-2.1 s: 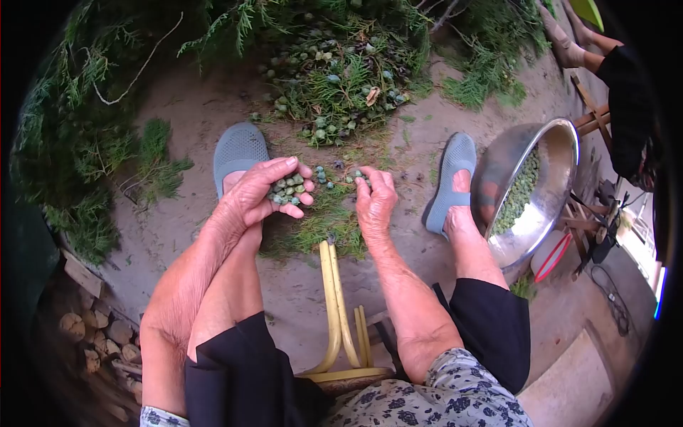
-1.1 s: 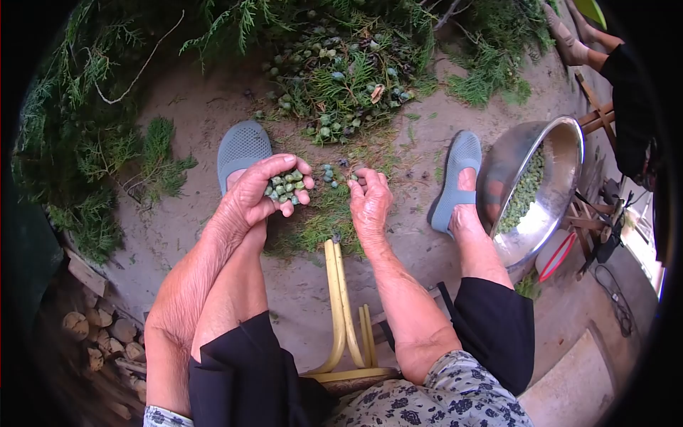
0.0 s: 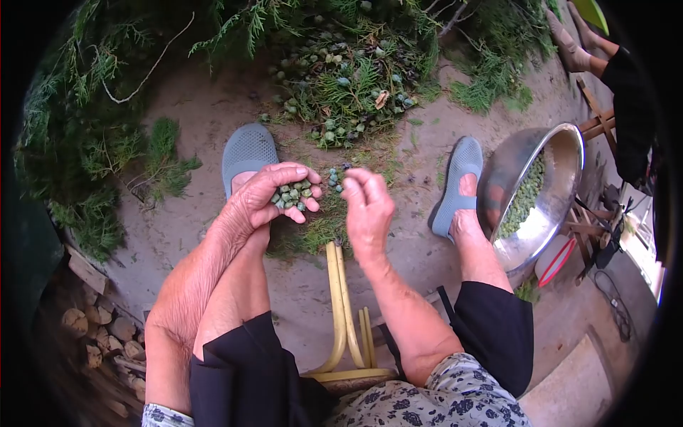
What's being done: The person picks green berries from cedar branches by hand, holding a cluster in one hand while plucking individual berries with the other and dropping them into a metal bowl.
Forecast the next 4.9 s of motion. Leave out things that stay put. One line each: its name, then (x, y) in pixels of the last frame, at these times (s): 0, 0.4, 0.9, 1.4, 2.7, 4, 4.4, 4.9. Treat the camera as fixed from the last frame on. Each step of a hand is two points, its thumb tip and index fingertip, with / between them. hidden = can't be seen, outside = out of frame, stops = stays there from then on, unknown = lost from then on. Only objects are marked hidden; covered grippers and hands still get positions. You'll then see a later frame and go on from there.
handful of green berries: (291, 195) (291, 193) (289, 191) (282, 186) (278, 184) (279, 186) (350, 173) hidden
small sprig of blue-green berries: (334, 179) (334, 179) (334, 179) (362, 175) (392, 162) (393, 163) (389, 172) (407, 145)
left hand: (303, 168)/(315, 177) (301, 163)/(314, 175) (296, 162)/(310, 173) (284, 157)/(300, 166) (279, 152)/(295, 161) (288, 159)/(296, 168) (376, 118)/(382, 136) (645, 247)/(614, 223)
right hand: (348, 182)/(351, 177) (358, 166)/(361, 157) (359, 184)/(364, 176) (370, 196)/(374, 192) (349, 199)/(347, 194) (388, 177)/(394, 174) (379, 186)/(390, 183) (383, 169)/(387, 161)

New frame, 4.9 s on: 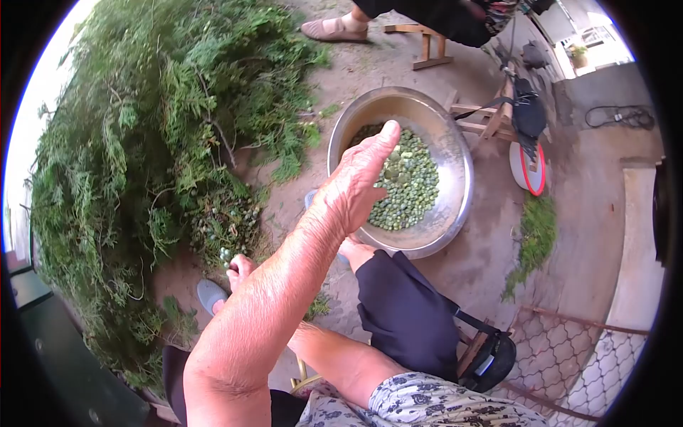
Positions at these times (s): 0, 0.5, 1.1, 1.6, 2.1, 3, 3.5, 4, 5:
small sprig of blue-green berries: (226, 256) (243, 193) (161, 244) (137, 218) (141, 210) (147, 226) (152, 235) (163, 226) hidden
left hand: (389, 126)/(384, 143) (145, 250)/(146, 227) (156, 272)/(157, 254) (132, 239)/(139, 229) (139, 224)/(148, 221) (145, 243)/(148, 226) (155, 251)/(164, 241) (154, 238)/(162, 229) (327, 342)/(328, 320)
right hand: (224, 272)/(228, 266) (235, 230)/(248, 218) (192, 275)/(185, 261) (165, 253)/(161, 227) (158, 245)/(154, 229) (144, 243)/(153, 206) (156, 220)/(163, 230) (175, 189)/(172, 194) (417, 124)/(410, 118)

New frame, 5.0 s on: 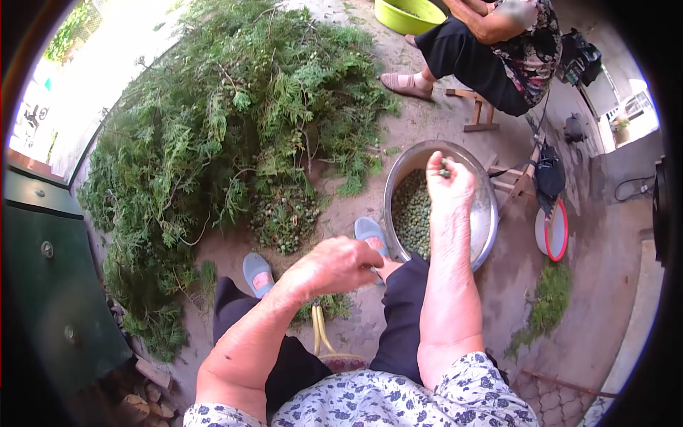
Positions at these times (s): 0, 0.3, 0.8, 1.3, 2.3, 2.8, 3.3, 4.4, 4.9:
leafy cedar sprig with berries: hidden hidden hidden hidden (257, 227) (268, 298) (284, 326) (320, 326) hidden
left hand: (372, 278)/(375, 266) (374, 316)/(382, 302) (346, 321)/(340, 316) (309, 308)/(308, 294) (259, 240)/(262, 231) (272, 304)/(275, 297) (289, 334)/(294, 331) (325, 336)/(321, 330) (291, 307)/(283, 303)
right hand: (453, 159)/(449, 156) (472, 171)/(465, 173) (311, 211)/(310, 208) (283, 233)/(279, 221) (271, 277)/(262, 245) (285, 305)/(286, 290) (318, 311)/(311, 292) (439, 253)/(444, 238) (433, 185)/(431, 174)

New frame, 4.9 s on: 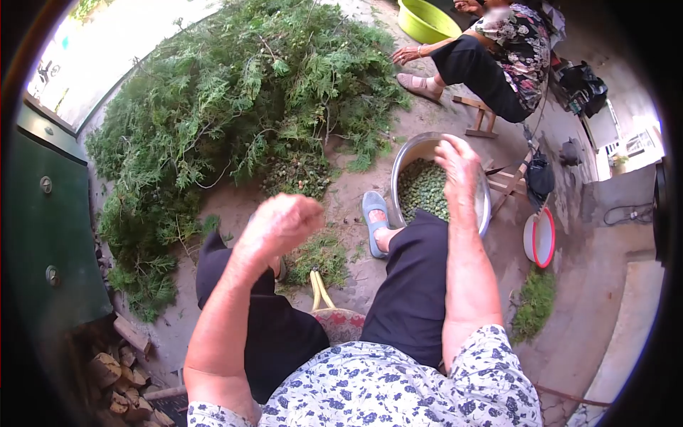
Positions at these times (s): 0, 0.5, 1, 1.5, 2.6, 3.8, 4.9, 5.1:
bunch of cedar sprigs and berries: hidden hidden (308, 181) (303, 176) (270, 92) (311, 96) (313, 98) (314, 102)
left hand: (321, 219)/(311, 218) (269, 193)/(266, 182) (277, 200)/(284, 177) (283, 190)/(293, 163) (249, 93)/(266, 81) (290, 79)/(311, 74) (299, 90)/(315, 86) (302, 87)/(316, 84)
right hand: (444, 141)/(442, 135) (321, 200)/(323, 204) (292, 182)/(322, 174) (304, 169)/(311, 167) (267, 79)/(285, 62) (327, 69)/(330, 64) (323, 72)/(322, 65) (319, 72)/(321, 63)

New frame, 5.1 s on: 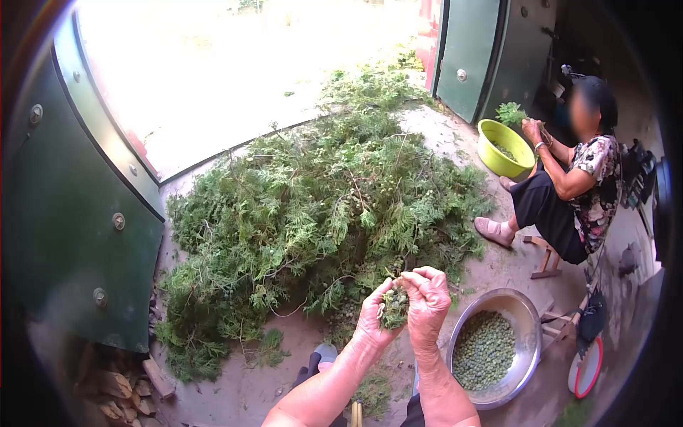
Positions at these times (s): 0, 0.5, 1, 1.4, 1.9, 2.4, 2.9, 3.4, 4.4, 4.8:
bunch of cedar sprigs and berries: (394, 305) (396, 304) (373, 292) (370, 292) (379, 297) (380, 289) (380, 296) (390, 295) (397, 301) (399, 303)
dry brown cedar twig: hidden (429, 275) (401, 298) hidden hidden hidden hidden hidden hidden hidden
left hand: (386, 279)/(399, 279) (385, 278)/(403, 277) (358, 265)/(373, 264) (354, 266)/(370, 265) (367, 270)/(377, 273) (371, 272)/(380, 276) (368, 274)/(379, 274) (375, 275)/(386, 275) (384, 275)/(397, 274) (389, 276)/(404, 278)
right hand: (403, 281)/(407, 274) (442, 269)/(440, 264) (419, 289)/(412, 284) (393, 307)/(397, 284) (366, 322)/(379, 282) (373, 315)/(371, 300) (389, 295)/(390, 284) (414, 281)/(413, 276) (414, 291)/(415, 285) (448, 274)/(445, 268)

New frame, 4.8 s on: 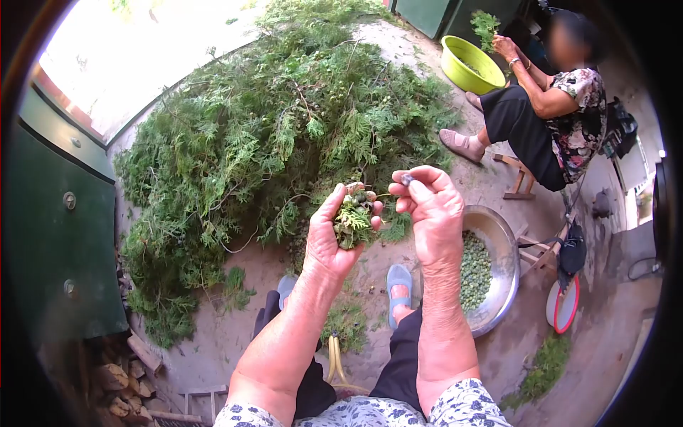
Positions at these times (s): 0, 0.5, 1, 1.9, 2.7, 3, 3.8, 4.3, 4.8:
bunch of cedar sprigs and berries: (354, 219) (359, 227) (360, 221) (360, 218) (339, 210) (332, 208) (310, 282) (275, 299) (266, 318)
few plucked cedar berries: (407, 180) (401, 183) (395, 186) (397, 202) (424, 201) (415, 215) (484, 261) hidden hidden
right hand: (414, 177)/(409, 170) (363, 208)/(366, 195) (408, 180)/(398, 175) (414, 179)/(400, 168) (439, 187)/(431, 184) (425, 199)/(420, 192) (499, 249)/(491, 250) (524, 274)/(519, 281) (527, 278)/(524, 282)

